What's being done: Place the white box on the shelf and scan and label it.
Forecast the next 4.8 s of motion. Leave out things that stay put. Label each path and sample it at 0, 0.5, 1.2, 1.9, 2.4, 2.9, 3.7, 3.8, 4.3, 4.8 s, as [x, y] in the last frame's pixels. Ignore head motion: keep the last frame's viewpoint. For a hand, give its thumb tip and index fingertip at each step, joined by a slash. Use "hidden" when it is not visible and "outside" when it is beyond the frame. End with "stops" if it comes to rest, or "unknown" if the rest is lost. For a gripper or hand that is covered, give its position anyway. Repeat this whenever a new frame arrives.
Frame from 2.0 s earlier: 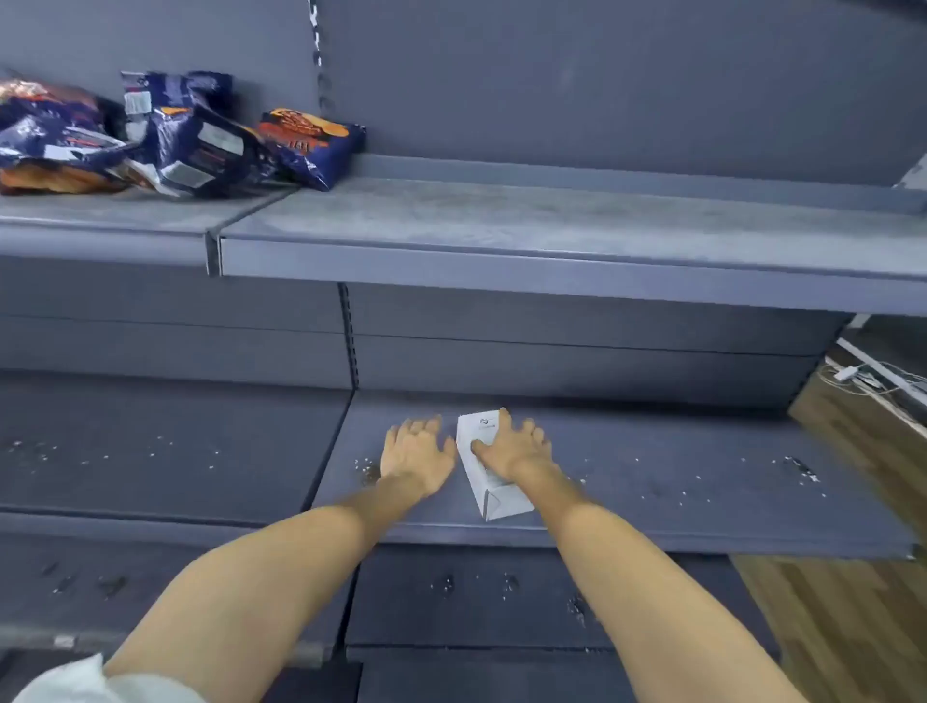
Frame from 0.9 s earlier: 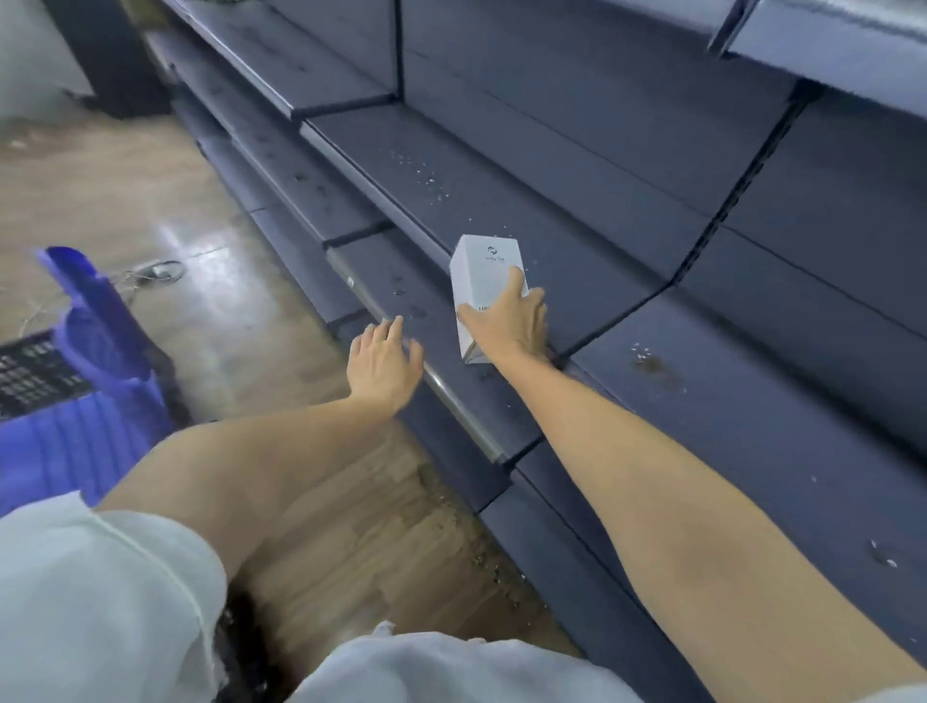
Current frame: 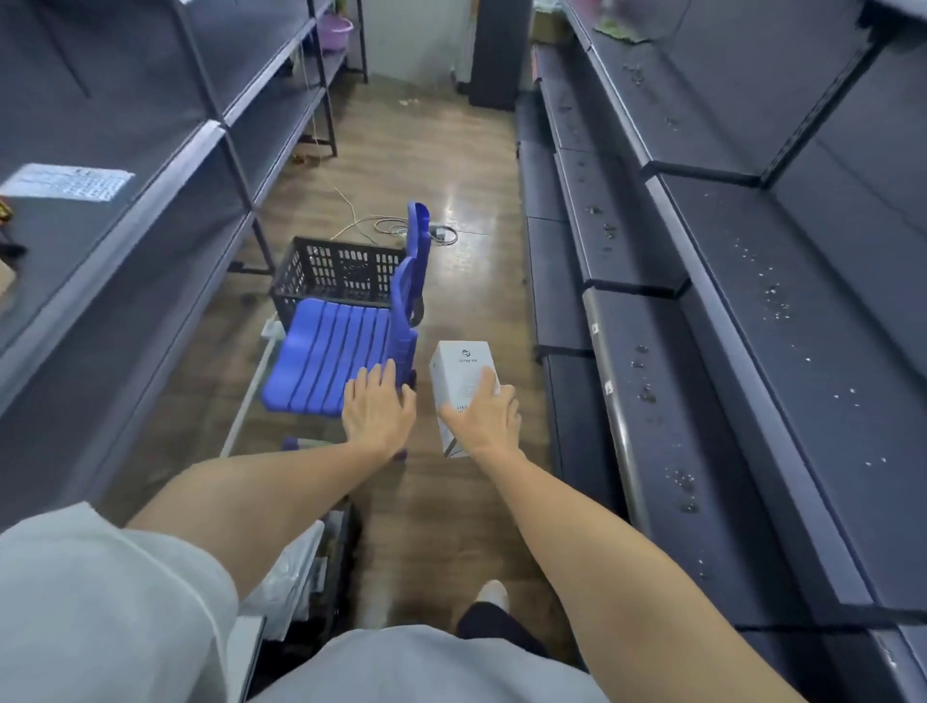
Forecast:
small white box: [463, 391] [325, 325] [264, 277] [160, 250] [47, 227] outside outside outside outside outside
left hand: [404, 384]/[385, 359] [283, 344]/[254, 331] [203, 297]/[165, 292] [93, 270]/[49, 267] outside outside outside outside outside outside
right hand: [444, 404]/[485, 372] [316, 350]/[339, 302] [264, 297]/[270, 257] [160, 271]/[165, 232] [44, 250]/[45, 208] outside outside outside outside outside

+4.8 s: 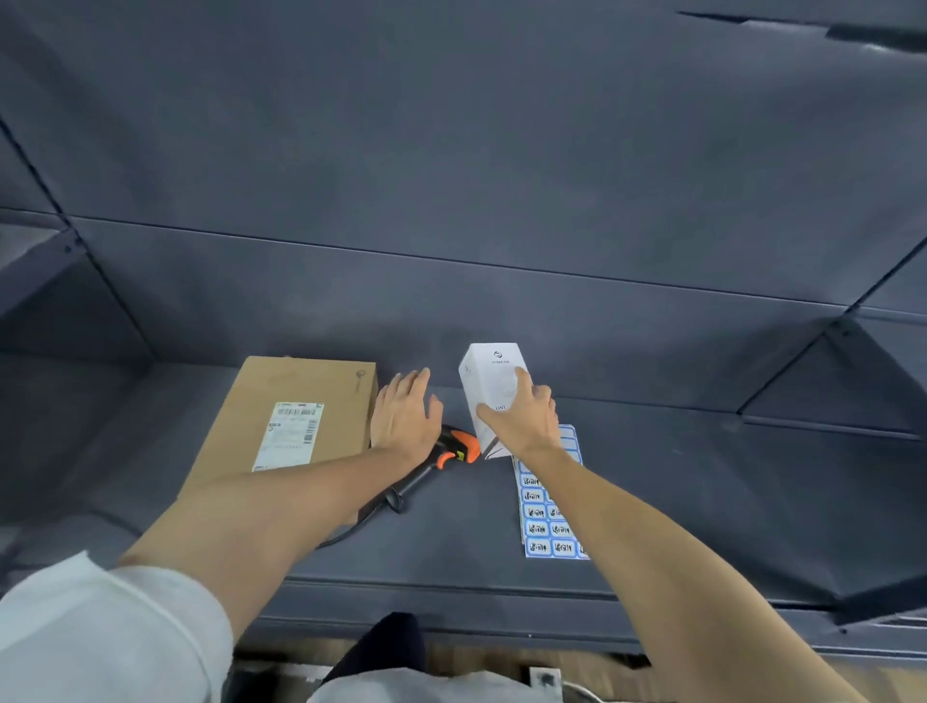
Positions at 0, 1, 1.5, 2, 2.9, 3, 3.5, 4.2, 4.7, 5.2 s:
small white box: [494, 393] [477, 406] [467, 441] [468, 474] [440, 436] [437, 434] [434, 436] [448, 456] [454, 470] [449, 471]
black and orange barcode scanner: [432, 461] [432, 461] [432, 461] [432, 461] [432, 461] [427, 461] [444, 458] [539, 551] [493, 566] [493, 561]
left hand: [429, 394]/[421, 366] [443, 363]/[456, 366] [398, 417]/[417, 417] [415, 466]/[431, 459] [407, 424]/[398, 404] [400, 425]/[393, 404] [395, 426]/[389, 413] [409, 450]/[405, 429] [421, 459]/[413, 442] [417, 460]/[411, 444]
right hand: [482, 406]/[517, 372] [493, 380]/[478, 392] [537, 441]/[498, 427] [465, 504]/[483, 466] [447, 477]/[464, 470] [422, 471]/[440, 463] [411, 467]/[428, 449] [520, 565]/[514, 543] [472, 566]/[473, 568] [473, 552]/[470, 567]

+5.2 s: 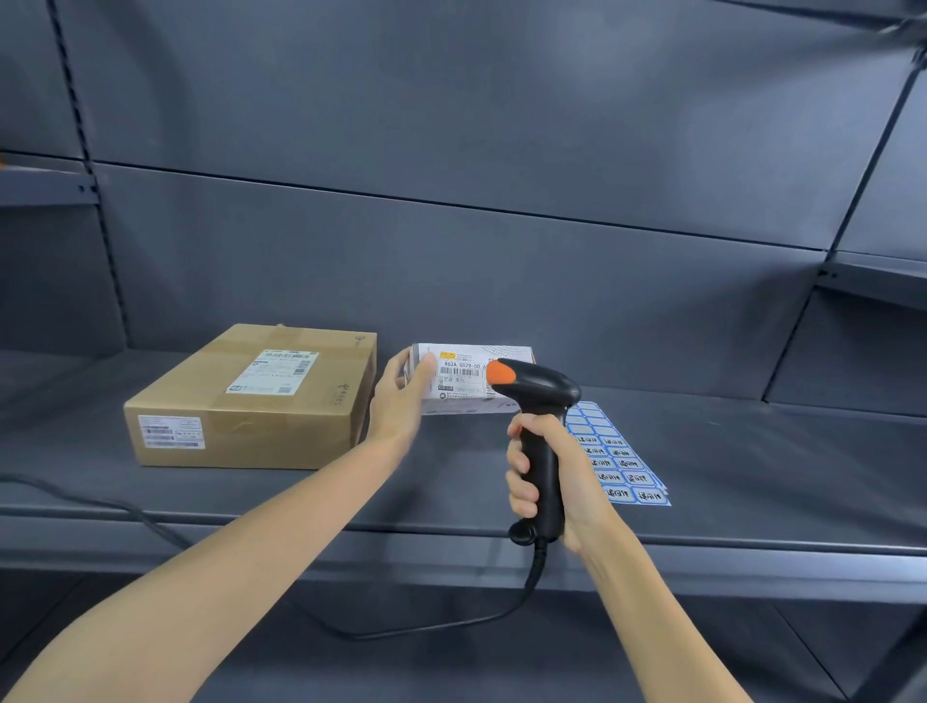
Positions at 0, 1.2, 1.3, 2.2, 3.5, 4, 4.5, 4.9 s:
small white box: [469, 378] [445, 421] [447, 421] [459, 423] [456, 434] stops
black and orange barcode scanner: [539, 439] [531, 413] stops
sheet of blue-bordered labels: [611, 455] [611, 455] [611, 455] [610, 448] [514, 364] [477, 380] [462, 373] [461, 375]
small blue-bordered sticker: hidden hidden hidden hidden [528, 436] [506, 401] [498, 392] [494, 396]
left hand: [433, 356]/[425, 349] [382, 382]/[374, 398] [383, 383]/[374, 397] [395, 381]/[387, 396] [501, 411]/[502, 377] [476, 397]/[464, 352] [475, 393]/[461, 355] [469, 395]/[449, 355]
right hand: [514, 420]/[512, 440] [536, 392]/[538, 406] [551, 410]/[563, 397] [573, 436]/[580, 420] [524, 335]/[534, 335] [499, 419]/[507, 395] [485, 397]/[499, 376] [499, 391]/[503, 380]

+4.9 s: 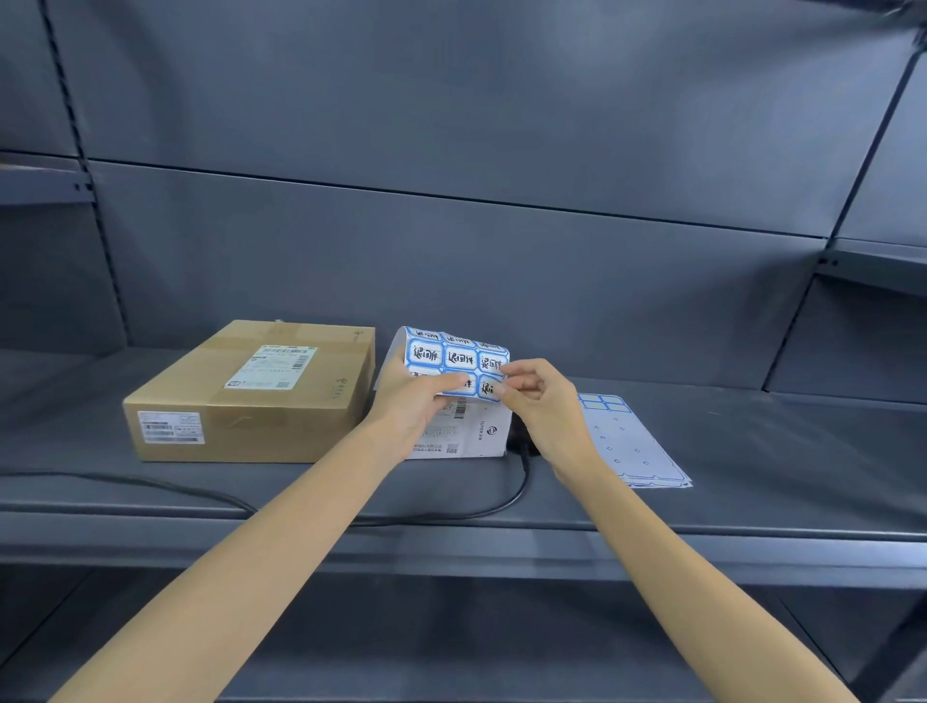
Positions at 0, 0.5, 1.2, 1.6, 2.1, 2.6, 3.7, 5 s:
small white box: [461, 428] [461, 428] [461, 428] [461, 428] [461, 428] [461, 428] [454, 413] outside
sheet of blue-bordered labels: [450, 362] [430, 345] [390, 315] [395, 313] [414, 318] [525, 327] [592, 440] [591, 440]
small blue-bordered sticker: [491, 387] [504, 359] [474, 392] [465, 392] [473, 392] [473, 392] [484, 389] outside
left hand: [465, 386]/[446, 347] [441, 366]/[420, 328] [404, 335]/[377, 294] [410, 334]/[384, 295] [431, 342]/[408, 300] [477, 369]/[442, 313] [457, 411]/[409, 376] outside/[866, 647]
right hand: [496, 383]/[500, 371] [512, 370]/[509, 359] [482, 389]/[476, 378] [473, 400]/[456, 394] [511, 346]/[497, 359] [570, 306]/[563, 285] [607, 422]/[612, 403] outside

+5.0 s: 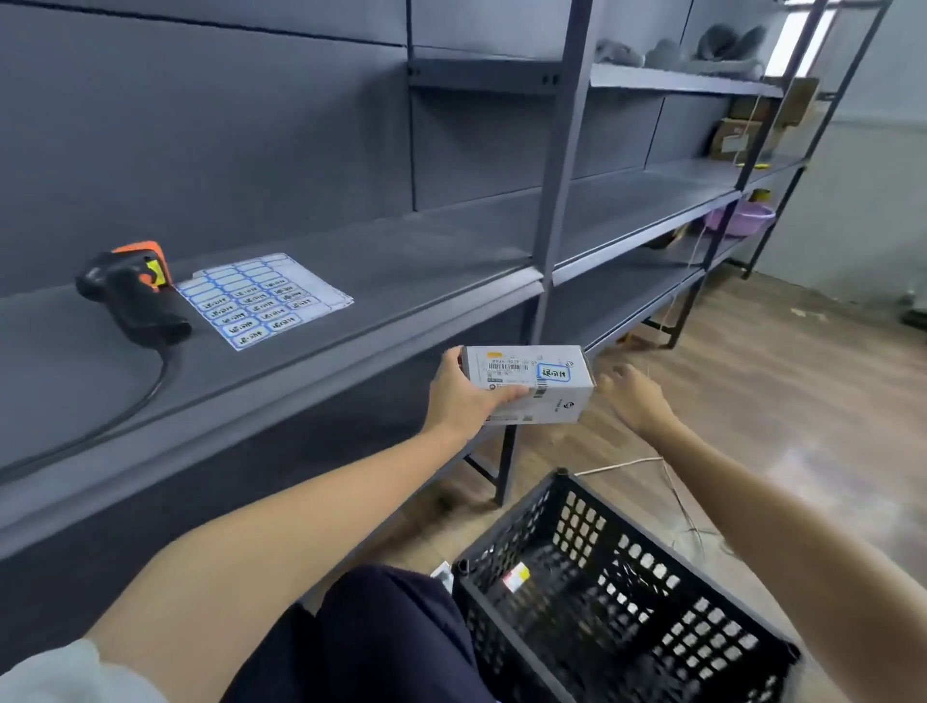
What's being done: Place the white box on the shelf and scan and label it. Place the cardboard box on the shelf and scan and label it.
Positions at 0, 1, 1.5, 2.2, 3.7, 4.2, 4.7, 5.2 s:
small white box: [527, 384] [553, 542] [503, 583] [505, 582] hidden hidden hidden hidden
small blue-bordered sticker: [553, 373] [568, 532] [517, 579] [517, 575] hidden hidden hidden hidden
left hand: [528, 389]/[476, 354] [478, 494]/[461, 477] [464, 502]/[448, 481] [485, 503]/[473, 476] [138, 282]/[130, 283] outside outside outside
right hand: [603, 378]/[605, 380] [576, 527]/[572, 536] [515, 568]/[519, 573] [544, 564]/[546, 569] [243, 266]/[263, 251] outside outside outside

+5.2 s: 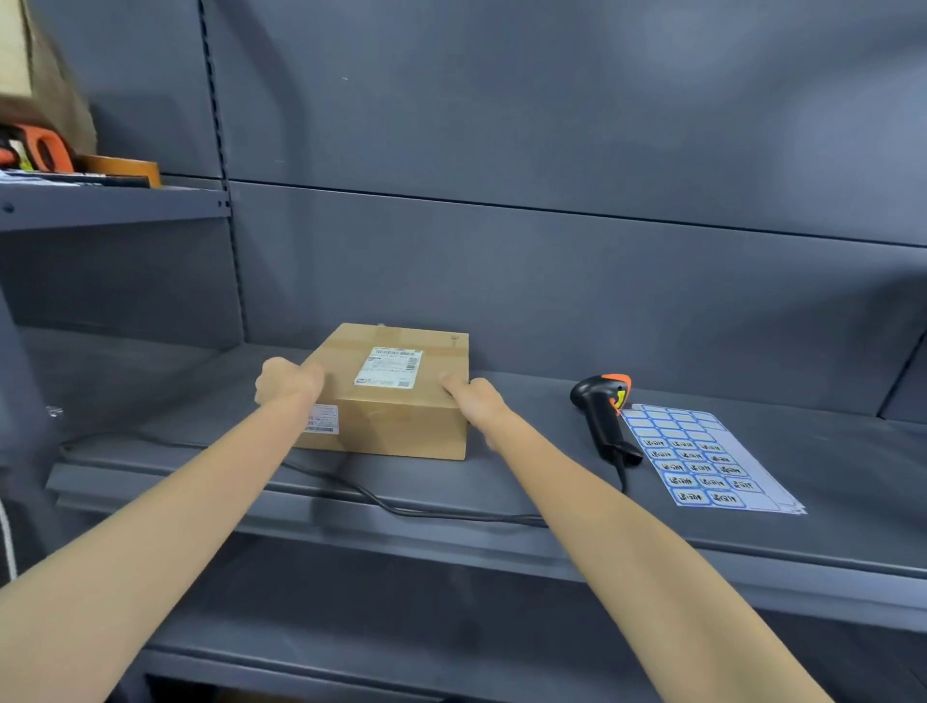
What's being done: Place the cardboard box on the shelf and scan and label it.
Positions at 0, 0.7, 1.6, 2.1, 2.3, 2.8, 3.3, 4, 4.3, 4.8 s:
black and orange barcode scanner: [607, 416] hidden [607, 408] [632, 404] [668, 387] [601, 404] [583, 397] [658, 407] [630, 428] [616, 433]
brown cardboard box: [385, 388] [505, 332] [508, 338] [509, 338] [509, 337] [524, 339] [523, 339] [495, 369] [495, 399] [485, 411]
left hand: [316, 369]/[297, 378] [434, 330]/[407, 354] [447, 341]/[422, 347] [446, 343]/[421, 346] [447, 342]/[420, 346] [463, 347]/[438, 346] [464, 345]/[441, 348] [436, 350]/[418, 377] [436, 365]/[417, 394] [428, 375]/[400, 399]
right hand: [445, 374]/[446, 396] [572, 400]/[588, 356] [589, 407]/[611, 420] [617, 406]/[630, 413] [668, 373]/[655, 382] [575, 398]/[574, 392] [556, 397]/[557, 394] [633, 406]/[642, 409] [603, 433]/[624, 437] [595, 419]/[624, 433]

